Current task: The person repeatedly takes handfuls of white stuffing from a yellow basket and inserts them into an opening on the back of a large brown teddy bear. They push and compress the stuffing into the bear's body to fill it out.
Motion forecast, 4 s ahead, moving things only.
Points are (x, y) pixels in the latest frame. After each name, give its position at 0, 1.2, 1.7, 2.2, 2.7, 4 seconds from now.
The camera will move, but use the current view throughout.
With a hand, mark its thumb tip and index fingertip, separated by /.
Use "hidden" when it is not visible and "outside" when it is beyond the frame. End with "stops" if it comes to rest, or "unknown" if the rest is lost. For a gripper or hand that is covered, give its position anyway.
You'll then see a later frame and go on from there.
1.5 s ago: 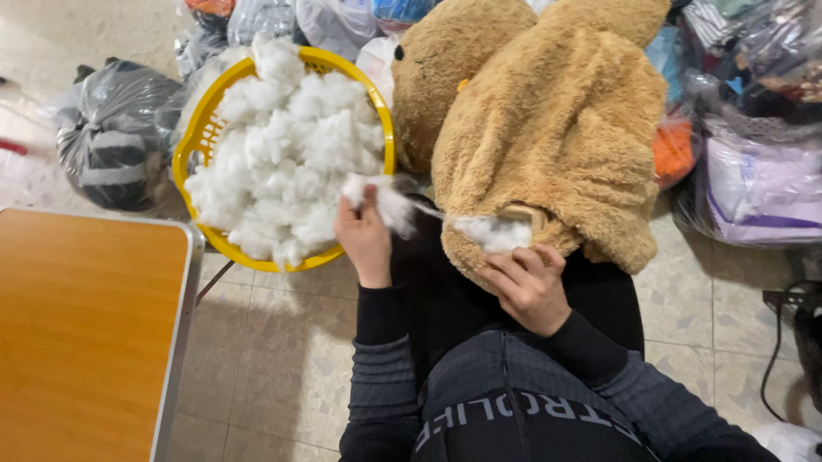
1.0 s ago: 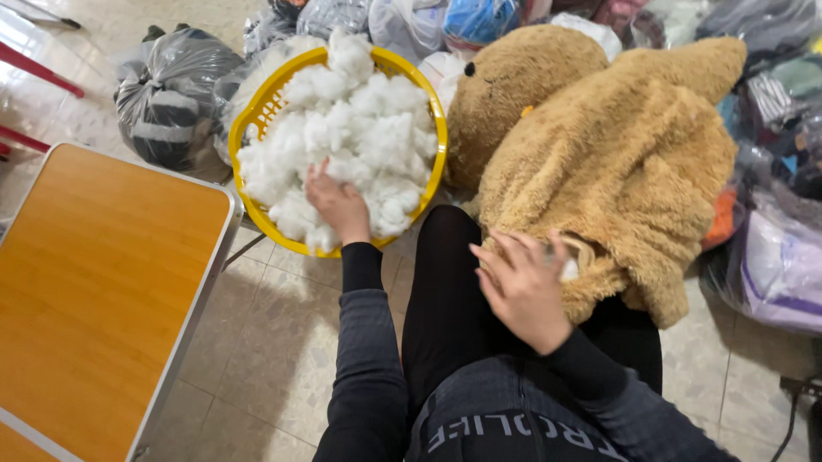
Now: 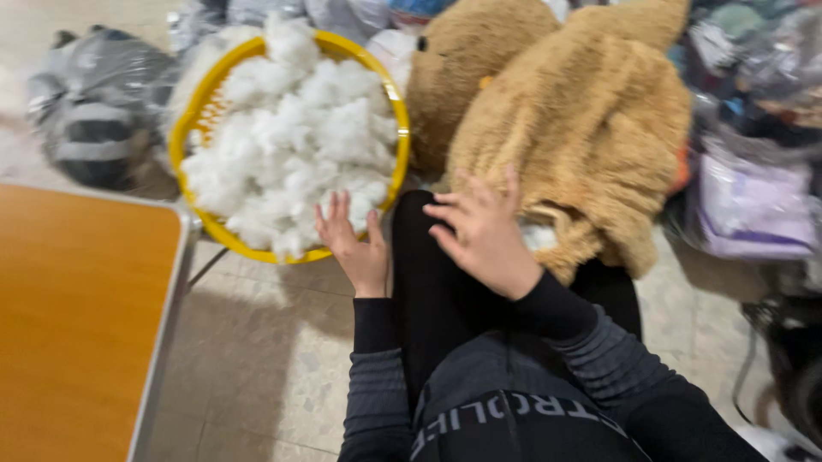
clump of white stuffing: hidden hidden hidden hidden (543, 234) (521, 244)
left hand: (372, 211)/(344, 191) (538, 261)/(540, 224) (521, 250)/(520, 245) (527, 251)/(526, 249) (521, 233)/(530, 227) (505, 247)/(509, 237)
right hand: (435, 232)/(431, 212) (551, 250)/(553, 247) (552, 253)/(555, 244) (553, 248)/(552, 247) (572, 227)/(559, 222) (530, 248)/(524, 231)

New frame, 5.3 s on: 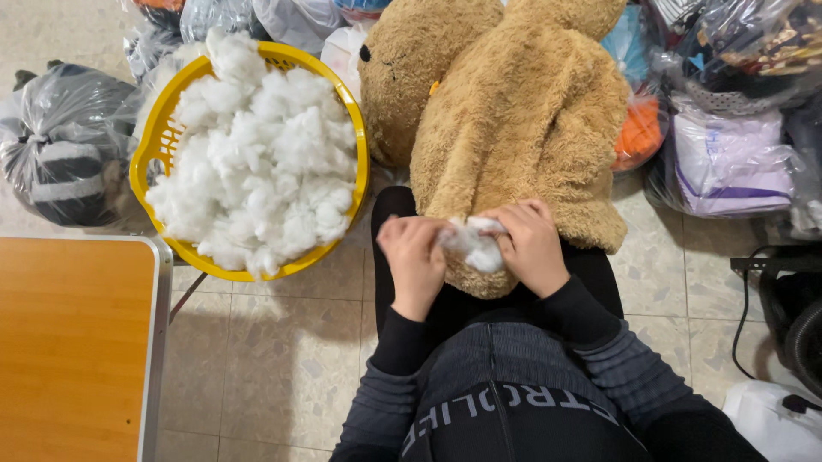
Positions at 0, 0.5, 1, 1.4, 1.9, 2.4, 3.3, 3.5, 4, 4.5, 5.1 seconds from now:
clump of white stuffing: (471, 240) (477, 243) (481, 243) (483, 245) (478, 246) (479, 223) (457, 217) (449, 217) (352, 219) (209, 233) hidden
clump of white stuffing: hidden hidden hidden hidden hidden hidden hidden hidden (460, 211) (395, 130) hidden
left hand: (434, 242)/(447, 228) (468, 256)/(466, 228) (469, 257)/(464, 236) (469, 255)/(472, 229) (437, 244)/(448, 232) (496, 260)/(450, 193) (434, 220)/(424, 221) (420, 220)/(415, 218) (338, 228)/(333, 224) (220, 254)/(182, 246) (281, 200)/(233, 173)
right hand: (497, 229)/(484, 216) (494, 246)/(481, 222) (491, 263)/(487, 231) (505, 244)/(489, 238) (517, 242)/(494, 232) (472, 225)/(477, 198) (499, 219)/(488, 204) (490, 226)/(482, 206) (485, 207)/(471, 193) (429, 150)/(421, 123) (293, 191)/(251, 162)

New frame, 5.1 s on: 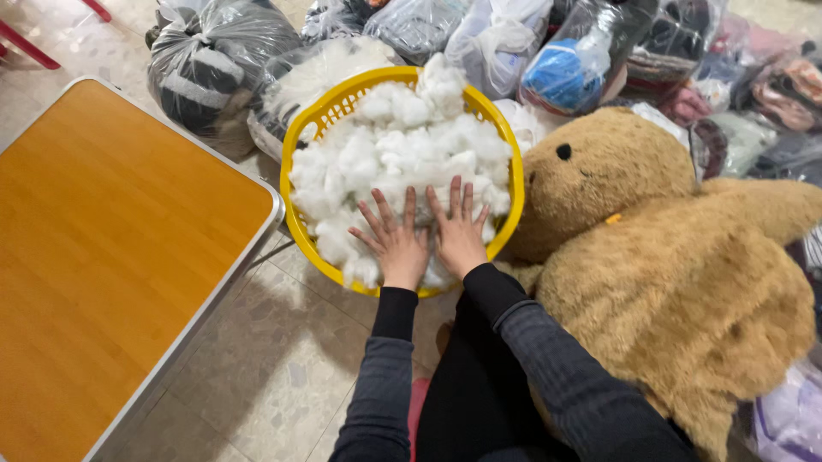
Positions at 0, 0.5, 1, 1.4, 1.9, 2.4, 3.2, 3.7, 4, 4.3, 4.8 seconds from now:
yellow basket of stuffing: (402, 181) (411, 210) (406, 215) (405, 200) (405, 205) (409, 210) (403, 190) (404, 199) (413, 209) (416, 218) (412, 226)
left hand: (426, 231)/(411, 187) (389, 203)/(389, 164) (402, 208)/(393, 202) (419, 213)/(400, 180) (394, 192)/(360, 166) (399, 216)/(377, 198) (445, 258)/(428, 227) (407, 303)/(424, 270) (413, 318)/(432, 291) (414, 336)/(432, 299) (433, 342)/(438, 313)
right hand: (440, 229)/(428, 185) (425, 218)/(425, 191) (427, 230)/(432, 213) (431, 226)/(426, 183) (403, 194)/(417, 154) (423, 217)/(434, 195) (450, 266)/(447, 231) (441, 293)/(428, 263) (448, 304)/(441, 287) (451, 343)/(440, 296) (448, 298)/(448, 297)

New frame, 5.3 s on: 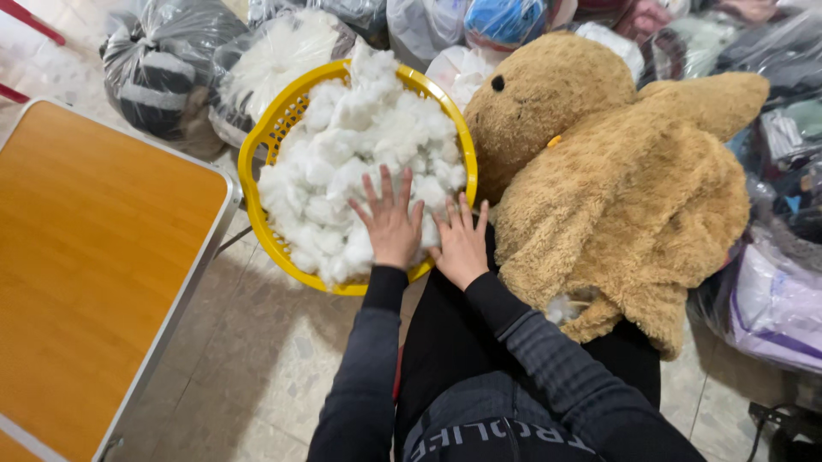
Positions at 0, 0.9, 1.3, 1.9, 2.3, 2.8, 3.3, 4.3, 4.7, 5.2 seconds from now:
large brown teddy bear: (614, 193) (614, 193) (592, 193) (587, 194) stops
small tuft of white stuffing: hidden hidden (553, 308) (541, 306) (537, 309) (542, 311) (538, 307) (548, 299) (547, 297) (508, 285)
left hand: (420, 204)/(407, 172) (440, 213)/(432, 191) (531, 301)/(544, 283) (532, 311)/(531, 290) (528, 311)/(526, 307) (516, 303)/(523, 303) (532, 314)/(540, 297) (530, 295)/(524, 289) (538, 316)/(567, 290) (475, 281)/(503, 256)
right hand: (433, 251)/(438, 213) (465, 277)/(474, 231) (578, 301)/(584, 285) (541, 322)/(554, 311) (544, 317)/(554, 322) (562, 311)/(564, 313) (540, 313)/(539, 311) (560, 311)/(571, 293) (554, 306)/(553, 300) (557, 309)/(563, 305)

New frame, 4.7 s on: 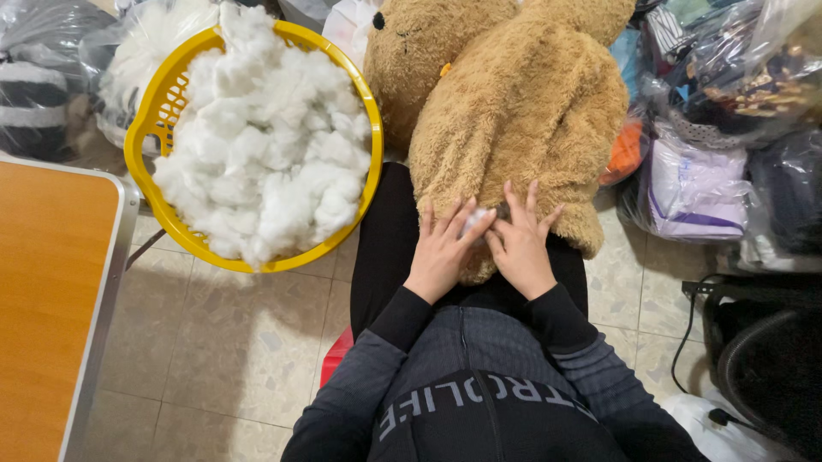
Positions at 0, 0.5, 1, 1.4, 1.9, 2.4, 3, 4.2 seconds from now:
small tuft of white stuffing: (477, 225) (433, 219) hidden hidden hidden hidden hidden hidden
small tuft of white stuffing: hidden (475, 235) (469, 238) (496, 228) (490, 230) (482, 240) (484, 240) (489, 241)
left hand: (471, 245)/(489, 212) (404, 224)/(421, 192) (333, 181)/(270, 161) (398, 207)/(384, 181) (478, 232)/(470, 230) (475, 239)/(468, 237) (472, 239)/(464, 241) (470, 232)/(466, 234)
right hand: (486, 233)/(486, 228) (489, 234)/(494, 230) (465, 247)/(471, 239) (501, 229)/(495, 236) (495, 244)/(500, 235) (493, 244)/(506, 243) (496, 246)/(500, 238) (497, 238)/(495, 236)

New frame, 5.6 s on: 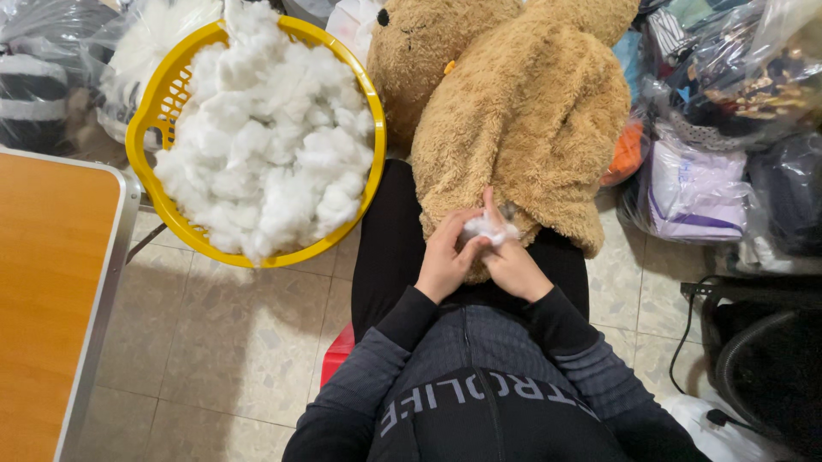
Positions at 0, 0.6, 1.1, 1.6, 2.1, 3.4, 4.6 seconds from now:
clump of white stuffing: hidden hidden hidden (498, 208) (497, 216) (485, 236) (286, 154)
left hand: (481, 237)/(478, 215) (288, 171)/(247, 172) (458, 215)/(461, 210) (481, 223)/(481, 195) (484, 220)/(479, 220) (476, 249)/(498, 221) (284, 166)/(255, 164)
right hand: (480, 247)/(492, 194) (475, 244)/(473, 200) (517, 216)/(522, 212) (503, 224)/(509, 194) (507, 216)/(517, 218) (501, 246)/(497, 236) (515, 230)/(515, 223)

